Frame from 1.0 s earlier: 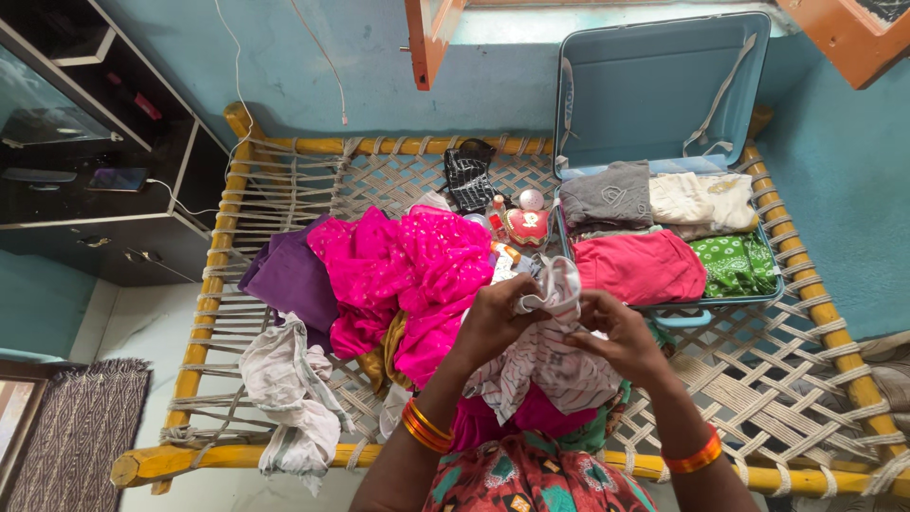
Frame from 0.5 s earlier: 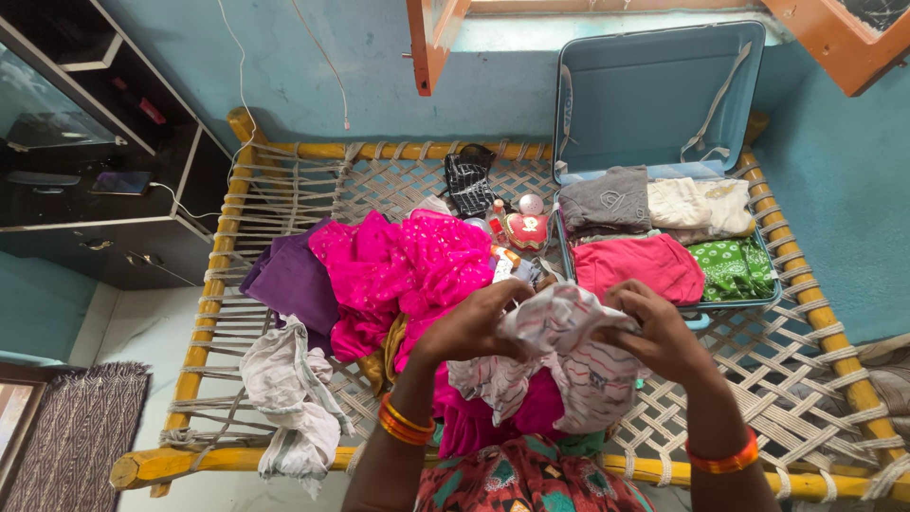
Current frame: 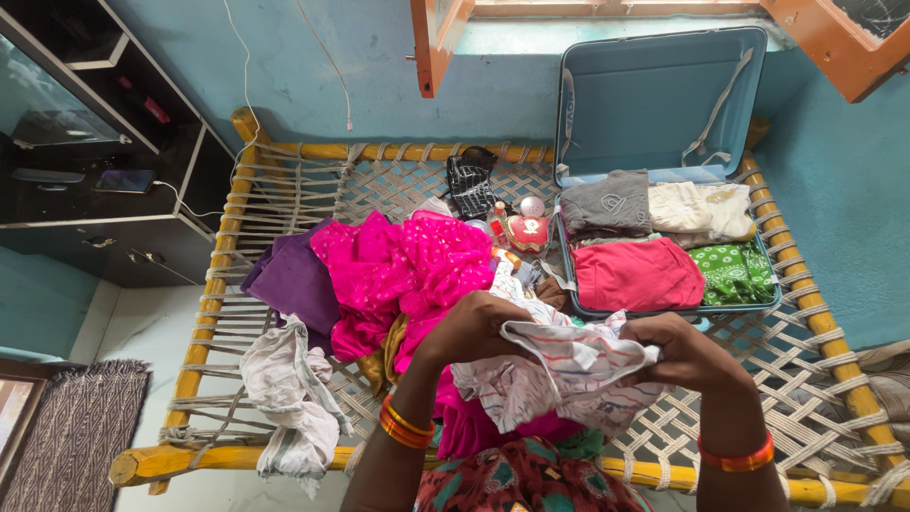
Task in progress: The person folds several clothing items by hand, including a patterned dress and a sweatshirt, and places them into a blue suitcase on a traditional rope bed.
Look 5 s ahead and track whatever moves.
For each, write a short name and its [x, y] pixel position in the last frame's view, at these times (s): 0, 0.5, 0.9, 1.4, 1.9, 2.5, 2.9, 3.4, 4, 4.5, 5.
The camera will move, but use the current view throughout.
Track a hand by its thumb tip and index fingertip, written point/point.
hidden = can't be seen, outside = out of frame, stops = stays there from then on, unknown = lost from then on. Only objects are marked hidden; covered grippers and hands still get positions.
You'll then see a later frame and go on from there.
white shirt with red and blue stripes: [557, 363] [558, 331] [574, 295] [590, 219] [553, 222] [536, 230] [495, 265] [482, 229] [525, 222] [527, 183] [492, 337]
left hand: [533, 351]/[532, 325] [574, 299]/[585, 278] [597, 263]/[596, 231] [542, 161]/[540, 142] [525, 188]/[535, 147] [556, 170]/[532, 144] [480, 158]/[453, 140] [383, 165]/[338, 146] [366, 154]/[318, 154] [413, 156]/[369, 135] [471, 349]/[482, 334]
right hand: [615, 366]/[616, 347] [571, 319]/[590, 283] [610, 297]/[636, 266] [662, 268]/[668, 252] [613, 260]/[604, 256] [547, 319]/[559, 311] [531, 363]/[529, 346] [656, 278]/[647, 262] [739, 252]/[737, 240] [780, 209]/[783, 196] [569, 329]/[558, 335]

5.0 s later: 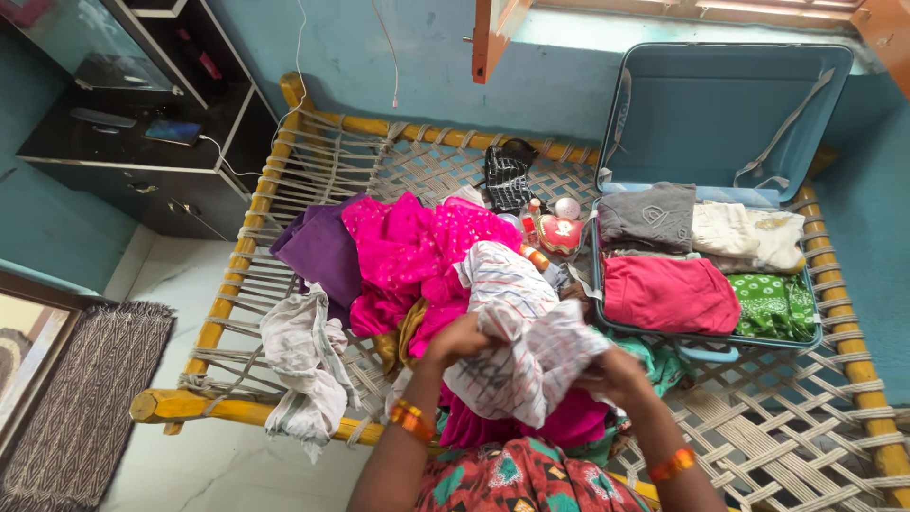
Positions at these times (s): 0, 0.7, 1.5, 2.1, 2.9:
white shirt with red and blue stripes: [519, 334] [560, 263] [528, 348] [508, 333] [522, 341]
left hand: [498, 343]/[510, 330] [507, 351]/[522, 304] [533, 457]/[539, 462] [519, 462]/[533, 463] [539, 280]/[535, 281]
right hand: [599, 338]/[586, 342] [741, 274]/[716, 248] [594, 301]/[598, 292] [522, 396]/[513, 373] [505, 429]/[509, 392]

